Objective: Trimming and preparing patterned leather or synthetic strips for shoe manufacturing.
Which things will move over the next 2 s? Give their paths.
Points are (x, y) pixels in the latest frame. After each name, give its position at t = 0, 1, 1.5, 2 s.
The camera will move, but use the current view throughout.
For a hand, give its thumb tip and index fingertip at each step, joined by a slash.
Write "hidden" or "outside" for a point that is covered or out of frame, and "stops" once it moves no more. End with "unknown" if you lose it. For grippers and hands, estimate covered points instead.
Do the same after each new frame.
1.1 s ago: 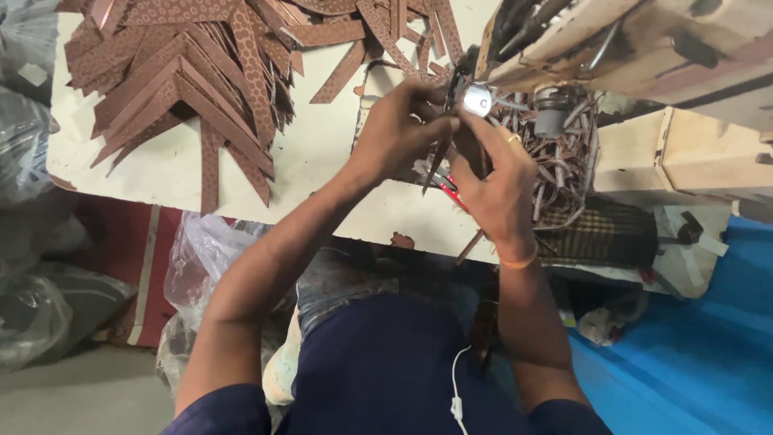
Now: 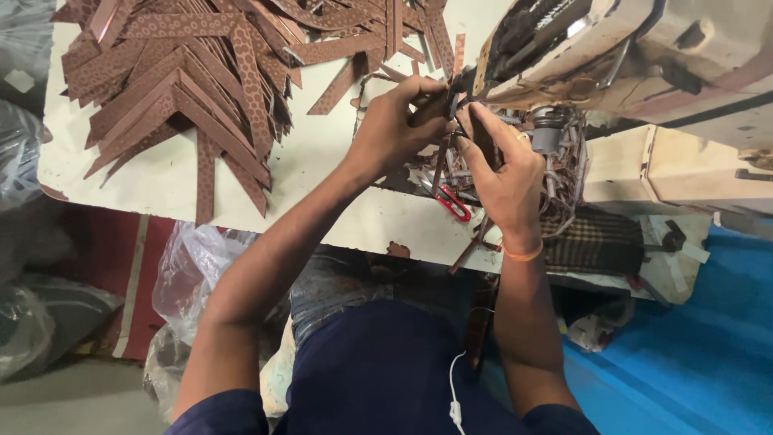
brown V-shaped patterned strap: (471, 133) (474, 157) (474, 157) (488, 155)
red thread snips: (451, 202) (439, 221) (427, 199) (448, 206)
thin dark edge trimming: hidden (394, 140) (360, 127) hidden
left hand: (446, 126)/(438, 89) (389, 159)/(362, 105) (362, 168)/(353, 157) (452, 102)/(456, 109)
right hand: (463, 141)/(479, 106) (453, 204)/(447, 205) (440, 175)/(428, 190) (445, 196)/(455, 174)

